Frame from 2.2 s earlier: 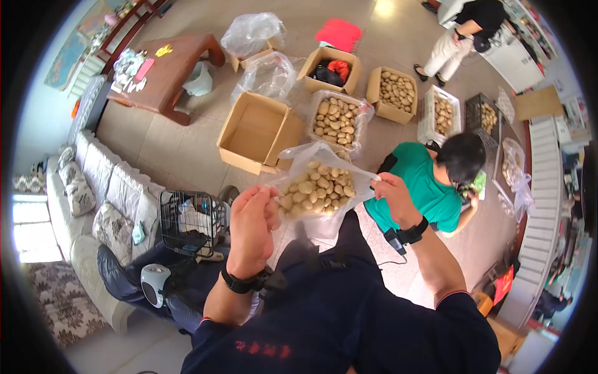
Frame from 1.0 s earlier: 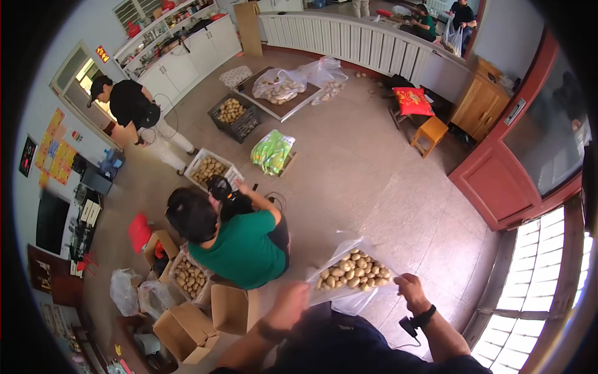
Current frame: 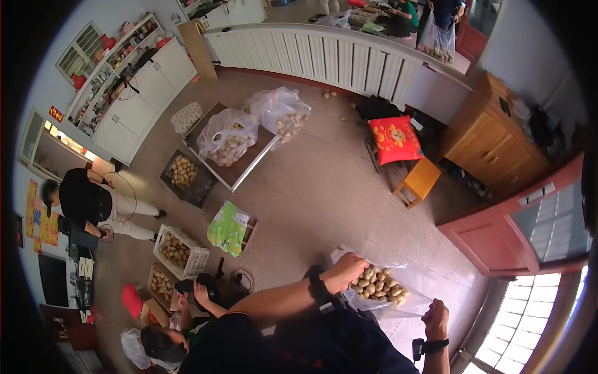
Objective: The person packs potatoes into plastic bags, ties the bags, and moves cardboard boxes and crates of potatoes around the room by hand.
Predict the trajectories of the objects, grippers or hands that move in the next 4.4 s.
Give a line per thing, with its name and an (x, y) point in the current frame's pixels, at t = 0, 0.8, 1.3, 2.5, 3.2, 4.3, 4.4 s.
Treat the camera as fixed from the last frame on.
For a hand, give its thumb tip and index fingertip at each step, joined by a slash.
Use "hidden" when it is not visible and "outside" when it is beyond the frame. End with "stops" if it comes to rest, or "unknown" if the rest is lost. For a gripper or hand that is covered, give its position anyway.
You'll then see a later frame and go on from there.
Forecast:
clear plastic bag of small potatoes: (378, 284) (301, 55) (256, 12) (228, 45) (234, 70) hidden hidden
left hand: (367, 264)/(364, 269) (280, 39)/(282, 40) (231, 5)/(234, 6) (221, 53)/(222, 53) (245, 68)/(246, 71) (342, 102)/(345, 104) (341, 114)/(342, 112)
right hand: (438, 300)/(434, 307) (367, 48)/(366, 54) outside (238, 39)/(240, 40) (244, 57)/(246, 58) (251, 105)/(249, 109) (251, 112)/(252, 113)

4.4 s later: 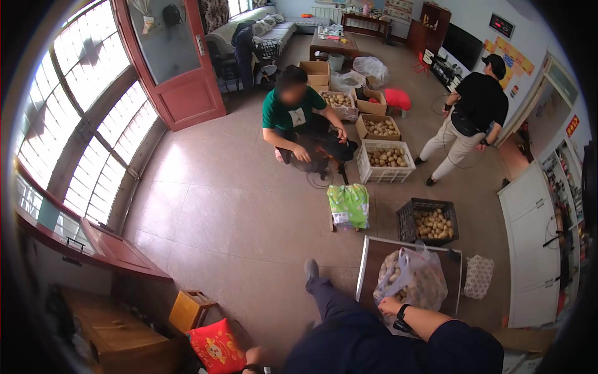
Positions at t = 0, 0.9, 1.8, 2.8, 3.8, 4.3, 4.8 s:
small empty cardboard box: hidden (293, 99) (293, 99) (293, 99) (302, 74) (314, 69) (316, 65)
left hand: (268, 349)/(269, 352) (208, 233)/(210, 235) (198, 103)/(199, 107) (246, 80)/(243, 82) (282, 60)/(283, 61) (302, 62)/(301, 64) (301, 55)/(299, 57)
right hand: (378, 308)/(378, 309) (301, 179)/(301, 182) (251, 83)/(250, 86) (283, 102)/(281, 107) (301, 54)/(300, 59) (322, 71)/(322, 75) (348, 84)/(350, 88)

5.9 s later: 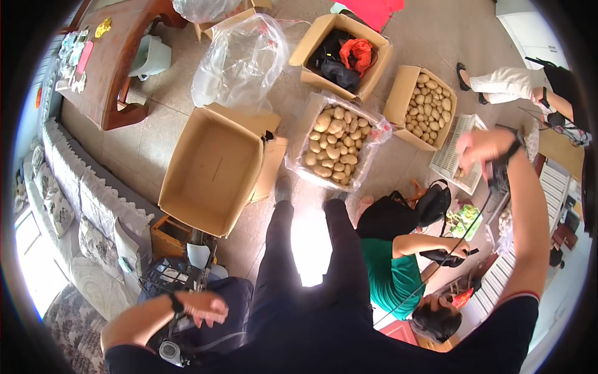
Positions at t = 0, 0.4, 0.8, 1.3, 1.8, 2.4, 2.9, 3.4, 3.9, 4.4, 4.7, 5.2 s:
torn clear plastic bag of potatoes with red print: (335, 143) (335, 143) (335, 144) (335, 138) (337, 142) (339, 148) (400, 191) (451, 286) outside outside outside outside
left hand: (232, 303)/(232, 301) (285, 176)/(286, 171) (292, 165)/(291, 161) (302, 182)/(303, 187) (315, 217)/(317, 222) (314, 218)/(316, 222) (346, 230)/(351, 234) (355, 287)/(360, 287) outside outside outside outside
right hand: (459, 152)/(459, 147) (379, 102)/(386, 101) (372, 121)/(373, 121) (379, 124)/(377, 124) (362, 140)/(362, 140) (367, 175)/(365, 182) (465, 176)/(458, 188) (524, 253)/(512, 265) outside outside outside outside

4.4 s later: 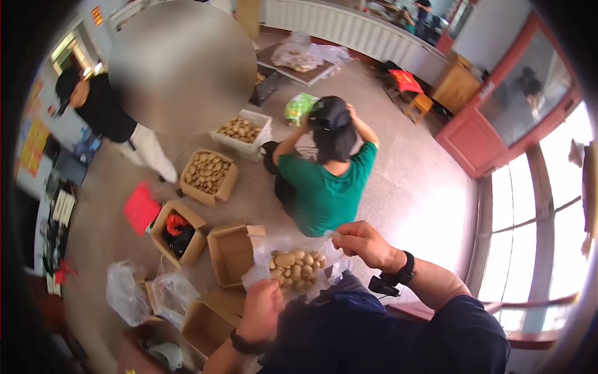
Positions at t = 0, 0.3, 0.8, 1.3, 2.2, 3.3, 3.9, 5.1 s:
torn clear plastic bag of potatoes with red print: (296, 267) (389, 252) (453, 197) (451, 165) (453, 177) (442, 189) (428, 197) (427, 197)
left hand: (275, 283)/(279, 284) (363, 265)/(362, 268) (438, 202)/(438, 203) (427, 176)/(428, 178) (431, 161)/(432, 162) (425, 151)/(426, 153) (438, 158)/(439, 158) (439, 166)/(439, 167)
right hand: (337, 238)/(338, 250) (428, 229)/(424, 239) (482, 199)/(480, 204) (471, 170)/(469, 173) (448, 164)/(446, 165) (431, 231)/(428, 234) (411, 229)/(413, 232) (418, 224)/(419, 226)

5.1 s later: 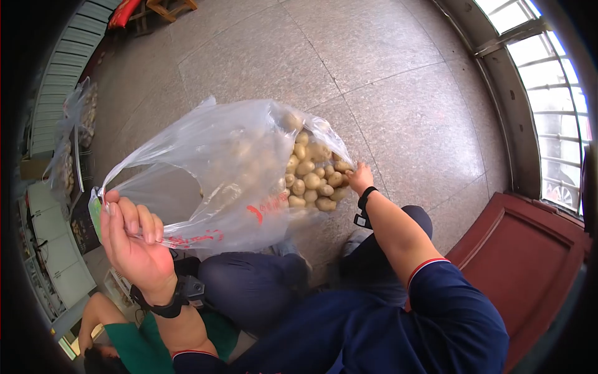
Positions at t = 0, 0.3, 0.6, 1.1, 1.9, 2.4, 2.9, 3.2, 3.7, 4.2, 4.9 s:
torn clear plastic bag of potatoes with red print: (285, 166) (276, 169) (269, 172) (251, 176) (246, 186) (199, 201) (109, 232) hidden hidden hidden hidden
left hand: (110, 207)/(117, 189) (164, 190)/(172, 182) (182, 179)/(192, 176) (70, 204)/(74, 204) (77, 218)/(79, 222) (54, 249)/(57, 256) unknown
right hand: (349, 170)/(357, 166) (354, 164)/(353, 167) (346, 163)/(341, 167) (321, 162)/(315, 169) (319, 191)/(324, 201) (299, 210)/(306, 217) (283, 240)/(288, 245) (183, 230)/(196, 234) (76, 81)/(79, 80) unknown

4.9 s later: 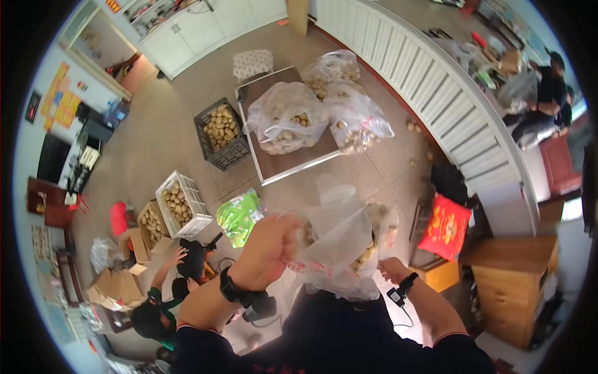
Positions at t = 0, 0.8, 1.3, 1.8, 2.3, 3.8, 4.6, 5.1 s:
torn clear plastic bag of potatoes with red print: (343, 241) (386, 167) (386, 157) (387, 157) (390, 161) (389, 188) (396, 203) (394, 202)
left hand: (292, 218)/(295, 226) (358, 140)/(362, 144) (375, 151)/(380, 153) (396, 159)/(396, 159) (401, 174)/(407, 174) (419, 210)/(412, 211) (430, 217)/(419, 223) (437, 215)/(419, 227)
right hand: (378, 263)/(379, 268) (405, 195)/(408, 199) (417, 171)/(422, 172) (411, 162)/(416, 162) (403, 156)/(410, 157) (407, 170)/(413, 169) (411, 180)/(416, 179) (412, 178)/(417, 177)

